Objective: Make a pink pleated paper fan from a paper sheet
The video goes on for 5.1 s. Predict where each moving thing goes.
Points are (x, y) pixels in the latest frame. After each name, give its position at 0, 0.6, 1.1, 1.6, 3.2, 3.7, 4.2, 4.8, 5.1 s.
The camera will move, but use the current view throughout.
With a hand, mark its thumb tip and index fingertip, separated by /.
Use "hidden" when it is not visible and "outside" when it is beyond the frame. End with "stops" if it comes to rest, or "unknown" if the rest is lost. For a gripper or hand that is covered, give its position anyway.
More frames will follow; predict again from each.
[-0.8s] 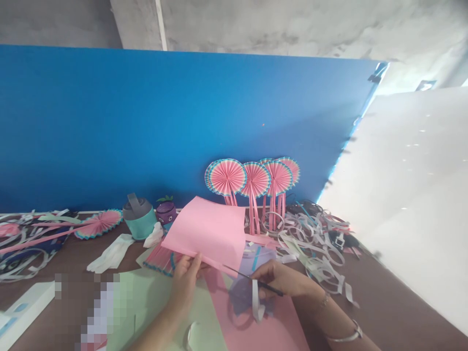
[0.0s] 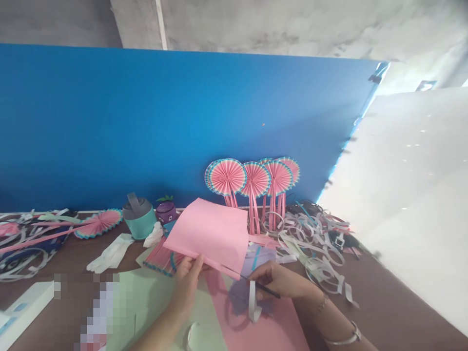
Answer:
pink paper sheet: (210, 234) (211, 235) (213, 237) (213, 236) (220, 234) (222, 235) (225, 238) (225, 244) (227, 246)
curled white tape strip: (253, 300) (254, 299) (253, 300) (253, 300) (257, 298) (261, 304) stops
left hand: (204, 253)/(207, 254) (205, 255)/(208, 256) (207, 255)/(210, 256) (207, 256)/(211, 258) (213, 258)/(215, 261) (211, 258)/(215, 270) (213, 261)/(216, 271) stops

